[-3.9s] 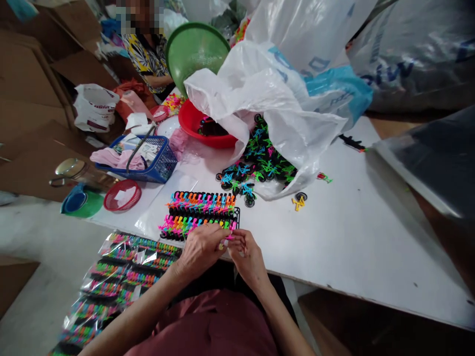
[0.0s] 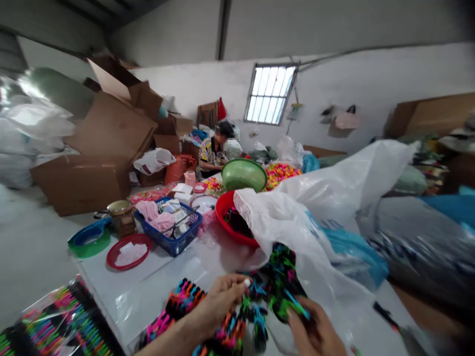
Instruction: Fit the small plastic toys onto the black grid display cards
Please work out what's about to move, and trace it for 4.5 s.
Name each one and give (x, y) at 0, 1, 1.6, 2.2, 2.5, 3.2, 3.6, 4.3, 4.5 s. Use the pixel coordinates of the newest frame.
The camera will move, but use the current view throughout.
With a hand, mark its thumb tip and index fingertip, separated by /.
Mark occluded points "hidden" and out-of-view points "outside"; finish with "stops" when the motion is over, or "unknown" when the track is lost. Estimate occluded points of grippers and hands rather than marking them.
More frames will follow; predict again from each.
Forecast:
black grid card with colorful toy bikes: (189, 324) (189, 324) (189, 324) (192, 333) (192, 334) (193, 335) (202, 339) (198, 336) (200, 334)
blue toy bike: (291, 307) (261, 349) (277, 347) (251, 351) outside hidden hidden hidden hidden
left hand: (252, 280)/(252, 286) (256, 355)/(256, 355) (268, 346)/(273, 333) outside/(251, 348) outside/(256, 350) (247, 347)/(249, 354) (243, 317)/(243, 308) (252, 352)/(252, 349) (245, 355)/(246, 338)
right hand: (286, 305)/(287, 296) (265, 355)/(265, 346) outside outside/(243, 351) outside/(242, 349) (295, 277)/(289, 263) (295, 277)/(290, 269) (296, 274)/(293, 264) (285, 306)/(279, 296)

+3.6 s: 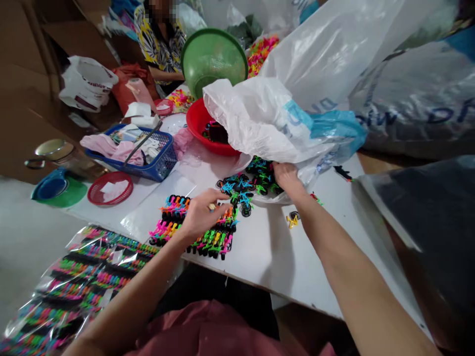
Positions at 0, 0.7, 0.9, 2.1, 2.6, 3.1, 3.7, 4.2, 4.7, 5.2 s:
green toy bike: hidden hidden (264, 188) (233, 215) hidden hidden hidden hidden hidden hidden
pink and orange toy bike: hidden hidden hidden hidden hidden (251, 173) (255, 182) (269, 203) (272, 199) (272, 228)
left hand: (228, 204)/(228, 199) (240, 221)/(240, 220) (235, 224)/(235, 215) (235, 221)/(229, 223) (233, 223)/(230, 222) (228, 174)/(227, 175) (246, 174)/(242, 175) (259, 185)/(255, 193) (267, 202)/(268, 198) (266, 231)/(268, 226)
right hand: (278, 167)/(274, 163) (279, 164)/(276, 157) (267, 188)/(263, 183) (238, 223)/(234, 224) (231, 172)/(239, 170) (254, 175)/(252, 171) (257, 182)/(261, 164) (274, 204)/(271, 195) (278, 200)/(270, 198) (275, 225)/(272, 232)

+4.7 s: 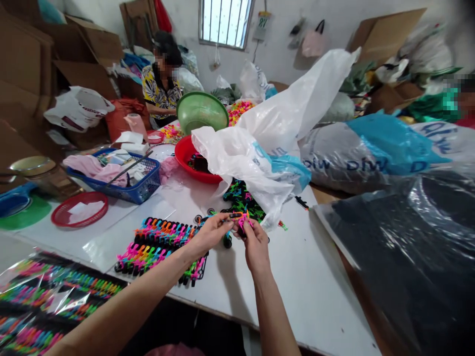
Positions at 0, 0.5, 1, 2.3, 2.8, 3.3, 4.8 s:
black grid card with colorful toy bikes: (163, 249) (163, 249) (163, 249) (163, 249) (165, 257) (170, 254) (169, 262)
pink and orange toy bike: (240, 221) (238, 246) (233, 260) (238, 246) (217, 276) (207, 279) (196, 291)
left hand: (235, 222)/(237, 220) (232, 247)/(236, 244) (231, 260)/(229, 260) (231, 246)/(231, 240) (190, 267)/(199, 260) (204, 292)/(209, 274) (154, 267)/(161, 253)
right hand: (244, 222)/(239, 220) (240, 242)/(238, 250) (235, 255)/(235, 263) (247, 254)/(248, 246) (210, 282)/(213, 278) (205, 284)/(202, 281) (224, 245)/(224, 234)

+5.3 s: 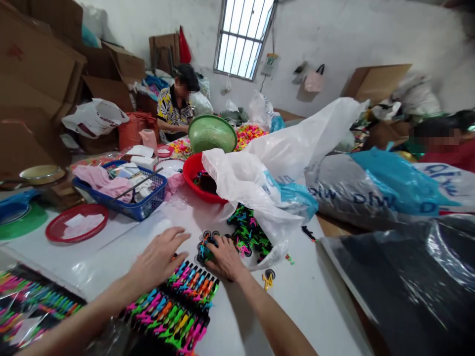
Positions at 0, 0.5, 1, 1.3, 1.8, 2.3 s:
white and blue plastic sack of toys: (266, 186) (262, 188) (265, 192) (267, 194) (265, 192) (269, 197)
bunch of loose toy bikes: (214, 245) (249, 229) (256, 236) stops
green and black toy bike: hidden (236, 261) (217, 275) (236, 259) (267, 272) (274, 288)
left hand: (186, 251)/(193, 237) (226, 231)/(226, 233) (234, 218)/(232, 215) (231, 221)/(229, 220) (231, 223)/(228, 221) (232, 234)/(237, 225)
right hand: (208, 263)/(207, 247) (263, 233)/(259, 223) (229, 269)/(225, 269) (215, 270)/(217, 262) (265, 278)/(272, 267) (271, 290)/(275, 293)

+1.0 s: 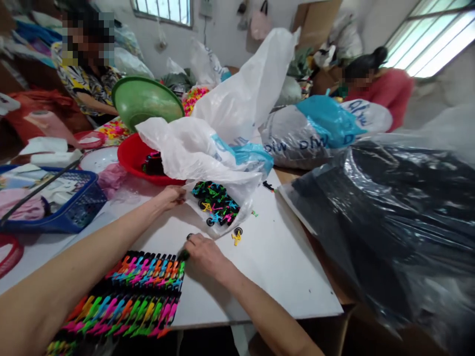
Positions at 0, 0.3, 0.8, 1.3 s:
green and black toy bike: (184, 251) (202, 230) (233, 230) (240, 241)
left hand: (190, 193)/(188, 190) (189, 197)/(186, 197) (190, 199)/(186, 198) (190, 210)/(194, 199)
right hand: (194, 242)/(191, 243) (180, 249)/(181, 240) (231, 236)/(236, 225) (236, 244)/(240, 244)

